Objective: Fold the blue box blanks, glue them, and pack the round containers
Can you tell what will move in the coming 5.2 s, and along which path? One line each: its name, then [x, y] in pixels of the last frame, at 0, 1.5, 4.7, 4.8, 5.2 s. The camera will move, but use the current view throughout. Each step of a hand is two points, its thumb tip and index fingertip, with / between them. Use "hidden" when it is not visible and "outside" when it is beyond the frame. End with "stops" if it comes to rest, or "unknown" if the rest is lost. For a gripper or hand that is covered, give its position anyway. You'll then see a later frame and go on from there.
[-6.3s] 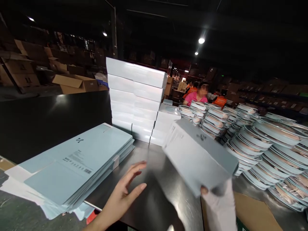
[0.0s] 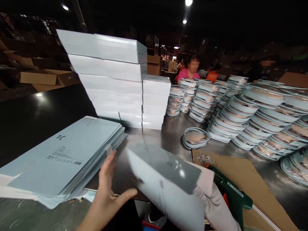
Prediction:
light blue carton: [166, 183] [162, 173] [160, 173] [161, 177] [158, 177]
round lidded container: [196, 137] [159, 161] hidden hidden hidden
left hand: [137, 183]/[123, 156] [145, 183]/[139, 149] [146, 189]/[152, 167] [144, 188]/[146, 163] [147, 186]/[153, 181]
right hand: [188, 185]/[176, 179] [198, 169]/[195, 152] [192, 190]/[202, 153] [184, 190]/[192, 155] [176, 190]/[166, 180]

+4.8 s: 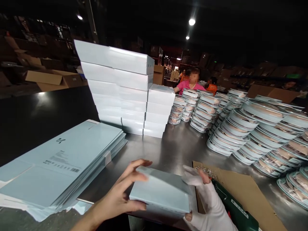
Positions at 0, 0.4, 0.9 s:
light blue carton: [161, 192] [158, 192] [170, 184]
left hand: [144, 206]/[147, 177] [146, 203]/[153, 198] [137, 171]/[138, 157]
right hand: [185, 209]/[194, 170] [176, 209]/[167, 197] [180, 189]/[183, 170]

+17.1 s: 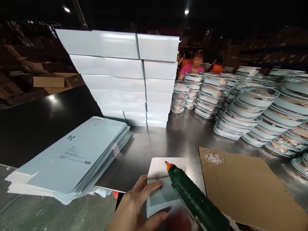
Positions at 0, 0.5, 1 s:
light blue carton: [164, 191] [168, 193] [166, 204]
left hand: [160, 208]/[163, 184] [159, 208]/[158, 185] [150, 220]/[152, 194]

